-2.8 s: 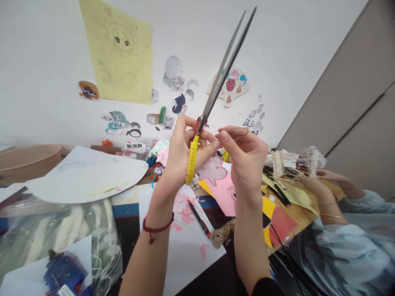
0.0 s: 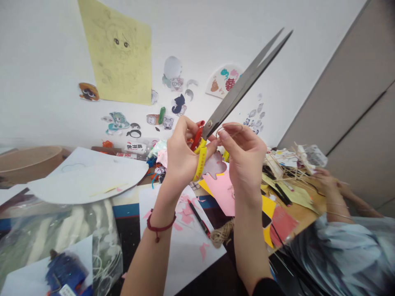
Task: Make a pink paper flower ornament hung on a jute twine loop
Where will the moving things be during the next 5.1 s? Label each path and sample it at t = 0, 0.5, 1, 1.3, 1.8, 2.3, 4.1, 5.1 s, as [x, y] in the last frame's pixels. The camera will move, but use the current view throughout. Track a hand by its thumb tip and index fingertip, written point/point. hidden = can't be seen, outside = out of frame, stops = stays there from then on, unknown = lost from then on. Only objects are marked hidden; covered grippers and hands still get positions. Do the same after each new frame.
scissors with red and yellow handles: [210, 126] [215, 129] [212, 139] [210, 140] [209, 141] [195, 136] [187, 127] [203, 98]
pink paper flower with twine loop: [214, 164] [216, 164] [221, 165] [219, 174] [219, 174] [217, 175] [213, 173] [201, 184]
left hand: [228, 140]/[197, 138] [224, 142]/[199, 139] [217, 156]/[197, 141] [219, 157]/[195, 143] [218, 159]/[192, 145] [202, 148]/[186, 144] [198, 136]/[185, 140] [213, 124]/[186, 119]
right hand: [219, 133]/[224, 128] [223, 133]/[224, 135] [231, 136]/[236, 126] [227, 138]/[230, 130] [227, 138]/[230, 132] [227, 139]/[228, 139] [221, 142]/[223, 147] [200, 143]/[198, 140]

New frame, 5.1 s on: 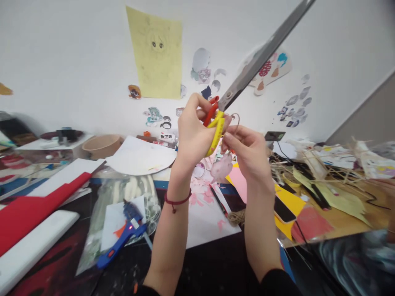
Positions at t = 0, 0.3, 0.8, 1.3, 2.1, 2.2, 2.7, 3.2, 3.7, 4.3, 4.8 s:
scissors with red and yellow handles: [227, 99] [200, 128] [176, 194] [184, 200] [187, 205] [187, 205] [187, 206] [179, 201] [180, 187] [176, 185] [177, 188]
pink paper flower with twine loop: [222, 167] [217, 192] [200, 210] [201, 204] [203, 206] [203, 206] [203, 207] stops
left hand: [235, 120]/[212, 116] [206, 148]/[181, 145] [183, 203]/[167, 196] [194, 211]/[173, 200] [196, 217]/[178, 206] [194, 218]/[178, 207] [195, 216]/[179, 212] [188, 209]/[173, 211] [194, 197]/[182, 193] [193, 194]/[180, 192] [194, 204]/[179, 196]
right hand: [223, 135]/[221, 132] [207, 156]/[203, 159] [188, 185]/[186, 193] [198, 190]/[196, 196] [197, 194]/[198, 202] [197, 194]/[198, 203] [197, 195]/[198, 204] [196, 194]/[194, 202] [189, 206]/[190, 213] [189, 206]/[189, 202] [192, 196]/[194, 197]

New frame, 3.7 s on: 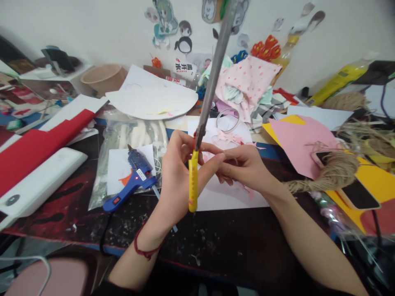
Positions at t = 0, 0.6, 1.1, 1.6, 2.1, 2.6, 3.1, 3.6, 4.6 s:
scissors with red and yellow handles: [199, 136] [191, 130] [194, 136] [212, 153] [214, 156] [215, 159] [213, 161] [212, 162] [208, 160]
pink paper flower with twine loop: [227, 174] [228, 173] [232, 175] [234, 172] [238, 178] [243, 178] [244, 177] [245, 177] [256, 175]
left hand: [223, 155]/[201, 146] [223, 149]/[197, 145] [225, 167]/[195, 150] [228, 175]/[197, 153] [219, 173]/[200, 158] [221, 175]/[200, 165] [225, 179]/[199, 169] [221, 179]/[195, 173] [220, 176]/[195, 162]
right hand: [211, 167]/[212, 177] [211, 167]/[211, 161] [219, 154]/[222, 155] [234, 144]/[236, 145] [237, 144]/[236, 140] [241, 147]/[241, 142] [237, 149]/[238, 147] [237, 151]/[237, 144] [236, 156]/[240, 152]

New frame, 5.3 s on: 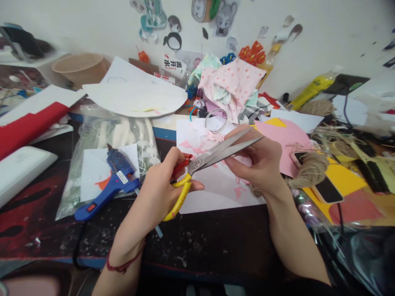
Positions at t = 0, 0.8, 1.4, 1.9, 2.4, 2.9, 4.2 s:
scissors with red and yellow handles: [197, 164] [184, 147] [197, 141] [214, 148] [206, 141] [187, 155] [202, 164]
pink paper flower with twine loop: [242, 175] [237, 170] [213, 166] [200, 181] [194, 177] [201, 162] [208, 169]
left hand: [210, 177]/[181, 170] [200, 159]/[178, 161] [218, 161]/[183, 158] [204, 170]/[178, 159] [195, 163]/[174, 154] [194, 168]/[170, 153] [211, 176]/[190, 165]
right hand: [223, 158]/[225, 157] [214, 158]/[219, 159] [205, 153]/[202, 148] [196, 179]/[198, 137] [203, 152]/[204, 153] [227, 133]/[222, 136] [235, 144]/[232, 144]

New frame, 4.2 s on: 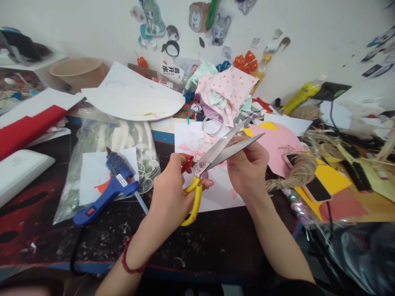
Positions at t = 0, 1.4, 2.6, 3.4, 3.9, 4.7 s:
scissors with red and yellow handles: [201, 165] [191, 161] [204, 169] [204, 169] [184, 152] [165, 149]
pink paper flower with twine loop: [206, 170] [208, 172] [215, 174] [218, 174] [211, 177] [199, 170]
left hand: [209, 177]/[189, 167] [197, 174]/[182, 162] [216, 179]/[192, 170] [217, 180]/[190, 178] [204, 167]/[183, 164] [194, 166]/[166, 160]
right hand: [231, 147]/[228, 147] [246, 137]/[238, 140] [250, 140]/[245, 142] [251, 136]/[240, 139] [246, 140]/[238, 146] [234, 140]/[218, 150]

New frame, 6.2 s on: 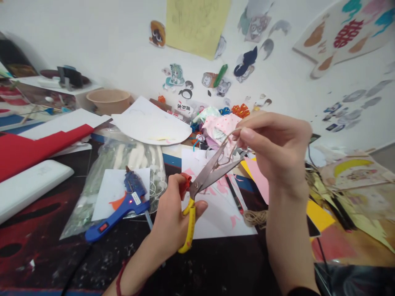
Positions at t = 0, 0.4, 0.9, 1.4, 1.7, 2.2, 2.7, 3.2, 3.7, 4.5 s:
pink paper flower with twine loop: [222, 159] [213, 154] [212, 151] [213, 151] [214, 151] [216, 152] [220, 148] stops
left hand: [200, 198]/[188, 184] [203, 197]/[188, 189] [206, 198]/[187, 194] [206, 196]/[185, 197] [204, 197]/[185, 199] [197, 200]/[186, 196] [198, 201]/[186, 183] [206, 203]/[192, 195] [209, 204]/[194, 201] [209, 205]/[191, 205]
right hand: [237, 131]/[238, 136] [226, 135]/[225, 137] [228, 131]/[226, 127] [229, 130]/[226, 128] [231, 130]/[227, 127] [233, 128]/[229, 128] [243, 121]/[237, 120] [243, 122]/[237, 117] [244, 123]/[234, 120] [248, 120]/[241, 119]

